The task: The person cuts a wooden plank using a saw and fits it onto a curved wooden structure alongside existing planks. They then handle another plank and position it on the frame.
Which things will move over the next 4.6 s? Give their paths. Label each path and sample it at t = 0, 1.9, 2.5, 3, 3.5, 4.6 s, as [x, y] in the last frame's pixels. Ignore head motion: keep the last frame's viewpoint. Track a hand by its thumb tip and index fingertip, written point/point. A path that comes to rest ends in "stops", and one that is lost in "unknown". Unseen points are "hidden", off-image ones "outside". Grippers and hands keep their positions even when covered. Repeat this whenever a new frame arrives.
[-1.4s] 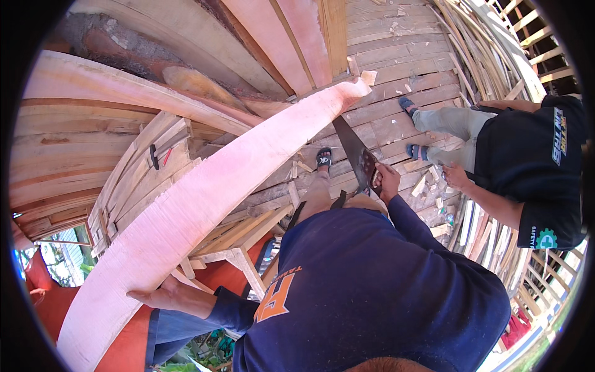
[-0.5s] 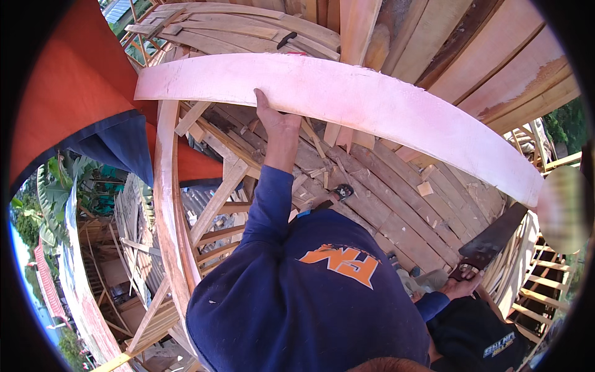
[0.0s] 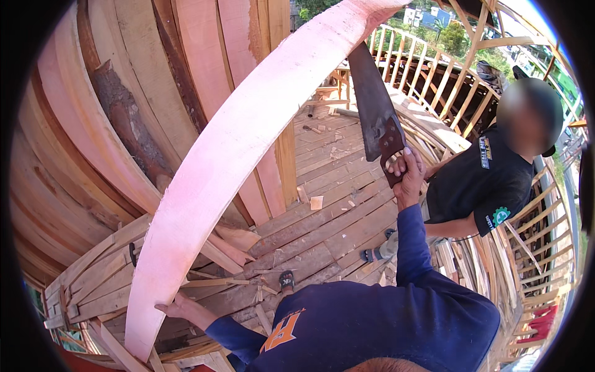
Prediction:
long pink wooden plank: [228, 144] [306, 145] [259, 128] [299, 127] [311, 107] [319, 33]
hand saw with dark handle: [376, 107] hidden [289, 131] [275, 90] [281, 86] [218, 71]
left hand: [151, 305]/[149, 292] [269, 231]/[286, 225] [163, 166]/[165, 161] [188, 194]/[185, 191] [236, 153]/[237, 151] [265, 144]/[257, 144]
right hand: [406, 148]/[402, 145] [380, 18]/[366, 12] [274, 121]/[279, 114] [320, 119]/[323, 104] [327, 111]/[331, 94] [285, 108]/[288, 98]

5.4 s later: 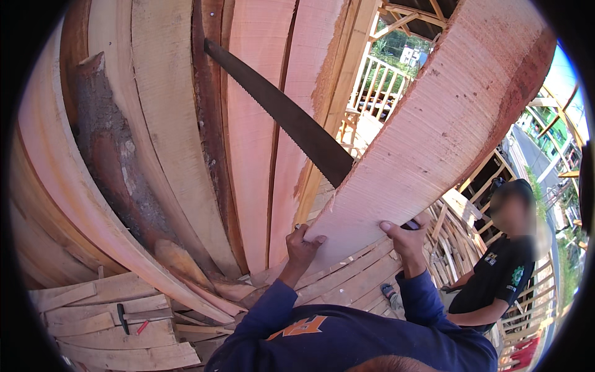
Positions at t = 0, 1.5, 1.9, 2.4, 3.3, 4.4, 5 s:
long pink wooden plank: [409, 158] [306, 204] [276, 206] [261, 202] [235, 196] [151, 199] [154, 222]
hand saw with dark handle: [297, 126] [401, 217] [339, 256] [323, 273] [321, 269] [309, 281] [280, 275]
left hand: [327, 238]/[310, 233] [302, 191]/[278, 162] [208, 114]/[228, 94] unknown
right hand: [383, 224]/[388, 212] [432, 212]/[435, 196] [373, 251]/[371, 243] [350, 271]/[348, 267] [328, 274]/[326, 269] [319, 286]/[313, 280] [286, 286]/[282, 283]

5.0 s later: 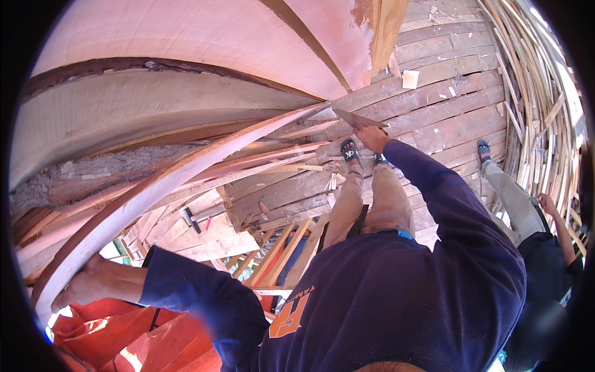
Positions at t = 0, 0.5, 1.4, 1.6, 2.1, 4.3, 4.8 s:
long pink wooden plank: [139, 195] [152, 194] [122, 170] [104, 176] [63, 125] hidden hidden
hand saw with dark handle: [356, 120] [338, 107] [368, 127] [390, 152] [393, 160] hidden hidden
right hand: [362, 136]/[359, 132] [338, 125]/[336, 122] [380, 142]/[377, 138] [398, 160]/[397, 159] [400, 165]/[395, 160] unknown

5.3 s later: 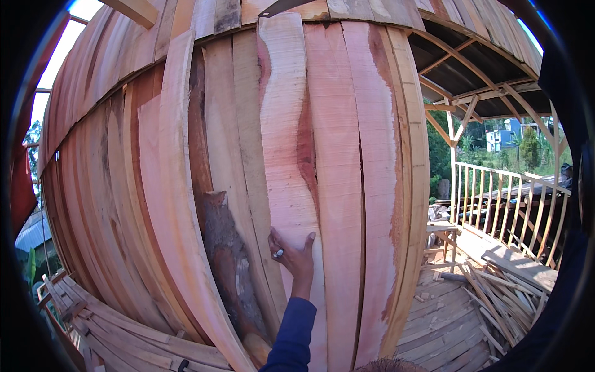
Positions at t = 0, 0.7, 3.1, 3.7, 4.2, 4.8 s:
long pink wooden plank: [292, 191] [295, 193] [291, 165] [278, 184] [274, 178] [267, 173]
hand saw with dark handle: [288, 5] [247, 19] [267, 14] hidden hidden outside
left hand: [313, 236]/[271, 230] [315, 235]/[274, 229] [296, 158]/[271, 143] [248, 21]/[242, 30] [251, 22]/[243, 32] [244, 10]/[230, 25]

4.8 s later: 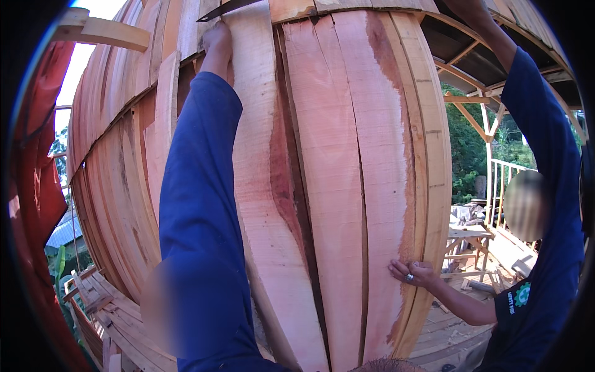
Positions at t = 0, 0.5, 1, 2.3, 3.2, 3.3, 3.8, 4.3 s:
long pink wooden plank: [263, 191] [246, 196] [236, 210] [217, 251] hidden hidden hidden hidden
hand saw with dark handle: [228, 7] outside outside hidden hidden hidden hidden hidden
left hand: [222, 20]/[214, 36] [200, 10]/[197, 29] outside/[186, 16] [215, 293]/[225, 283] unknown

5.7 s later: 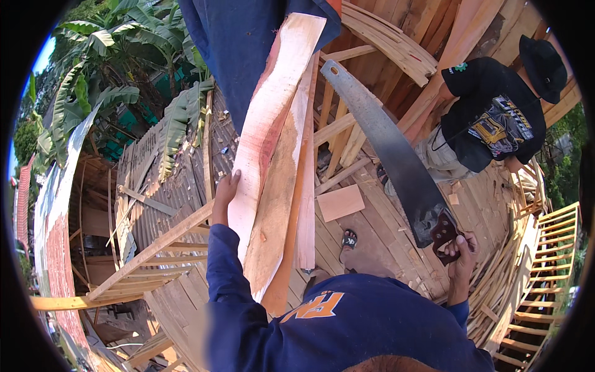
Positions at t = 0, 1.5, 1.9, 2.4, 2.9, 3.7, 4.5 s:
long pink wooden plank: [260, 139] [256, 112] [261, 116] [264, 120] [267, 119] [267, 113] [264, 114]
hand saw with dark handle: [398, 158] [394, 62] [363, 58] [354, 56] [346, 59] [344, 63] [338, 51]
left hand: [239, 171]/[233, 177] [269, 37]/[269, 52] [273, 44]/[271, 56] [268, 41]/[265, 49] [268, 43]/[264, 52] [270, 50]/[265, 54] [269, 51]/[265, 56]
right hand: [459, 235]/[460, 238] [457, 103]/[455, 103] [423, 79]/[424, 77] [393, 80]/[395, 69] [392, 83]/[384, 70] [403, 87]/[393, 75] [381, 73]/[372, 62]

